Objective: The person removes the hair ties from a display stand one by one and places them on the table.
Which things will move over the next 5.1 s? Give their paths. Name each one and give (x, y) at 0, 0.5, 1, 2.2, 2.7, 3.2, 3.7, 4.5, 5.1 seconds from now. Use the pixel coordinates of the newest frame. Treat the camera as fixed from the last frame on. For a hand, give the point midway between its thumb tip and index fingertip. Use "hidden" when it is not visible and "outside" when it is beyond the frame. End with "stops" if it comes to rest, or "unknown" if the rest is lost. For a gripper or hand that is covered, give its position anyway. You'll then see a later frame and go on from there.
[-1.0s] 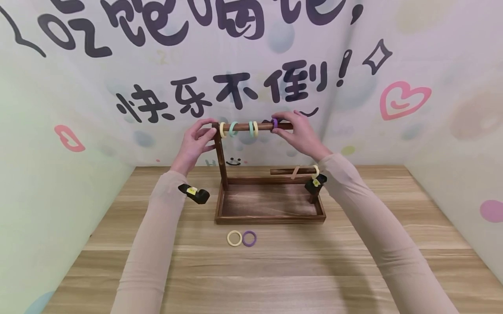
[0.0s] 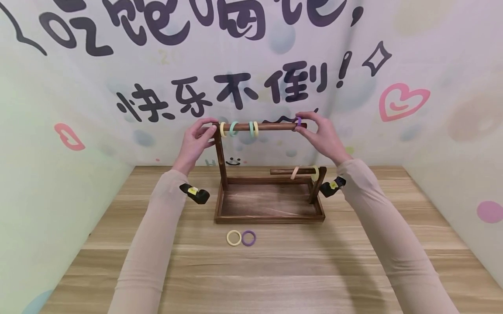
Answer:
purple hair tie: (299, 123) (310, 124) (318, 127) (305, 161) (297, 177) (287, 193) (277, 208) (267, 223) (263, 235)
right hand: (295, 122) (307, 123) (317, 123) (305, 160) (297, 176) (288, 193) (278, 207) (267, 223) (261, 234)

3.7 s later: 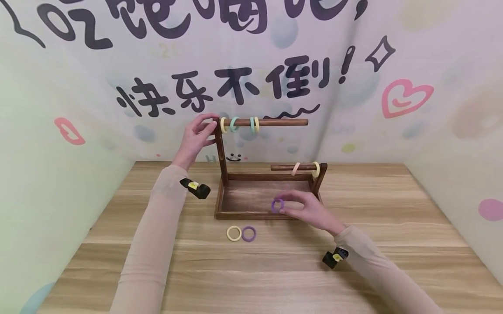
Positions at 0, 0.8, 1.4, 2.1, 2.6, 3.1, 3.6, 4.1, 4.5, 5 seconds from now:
purple hair tie: (277, 205) (268, 219) (263, 231) (259, 232) stops
right hand: (278, 204) (267, 219) (261, 230) (258, 231) (258, 228) (260, 221) (259, 208) (262, 185) (264, 163) (266, 139)

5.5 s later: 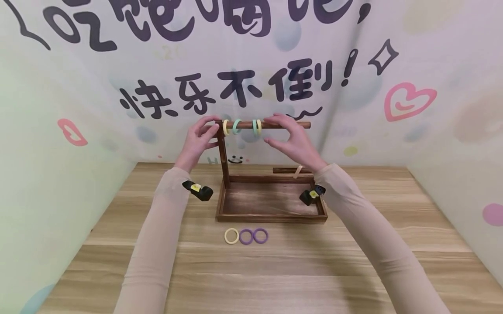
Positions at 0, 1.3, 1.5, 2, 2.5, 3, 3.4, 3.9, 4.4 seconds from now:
pale yellow hair tie: (259, 127) (260, 126) (259, 126) (261, 125) (269, 123) (280, 123) (289, 123) (298, 124) (308, 125)
right hand: (264, 130) (257, 125) (256, 125) (258, 125) (266, 124) (277, 123) (285, 123) (295, 124) (305, 125)

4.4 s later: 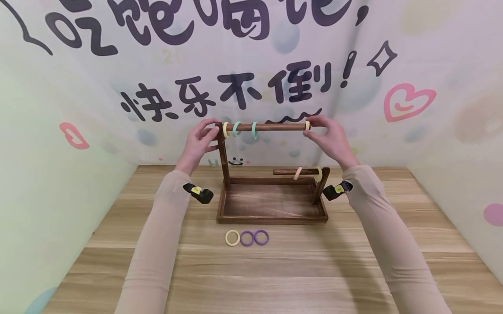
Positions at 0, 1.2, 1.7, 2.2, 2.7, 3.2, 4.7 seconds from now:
pale yellow hair tie: (307, 126) (318, 138) (313, 145) (308, 152) (304, 163) (299, 177) (283, 221)
right hand: (304, 126) (316, 137) (311, 143) (305, 151) (301, 162) (297, 177) (281, 221)

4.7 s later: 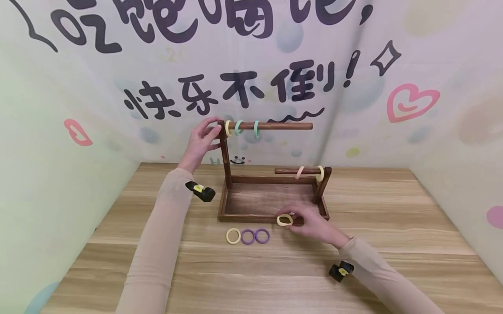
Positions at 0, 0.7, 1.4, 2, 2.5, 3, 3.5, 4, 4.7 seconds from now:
pale yellow hair tie: (284, 220) (280, 232) (278, 234) stops
right hand: (282, 220) (278, 233) (276, 235) (275, 233) (276, 218) (276, 197) (274, 176) (266, 163) (258, 137)

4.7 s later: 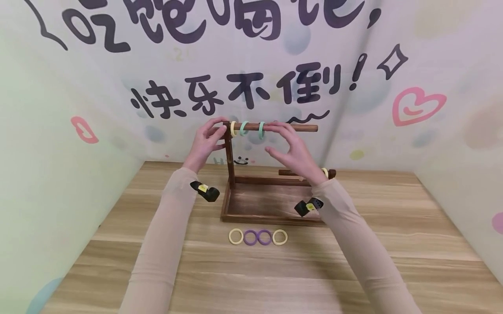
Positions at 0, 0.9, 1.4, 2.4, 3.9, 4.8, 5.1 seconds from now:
mint green hair tie: (261, 130) (261, 130) (261, 130) (263, 127) (290, 126) (305, 127) (312, 127)
right hand: (264, 138) (259, 129) (258, 130) (261, 126) (287, 125) (302, 127) (309, 125)

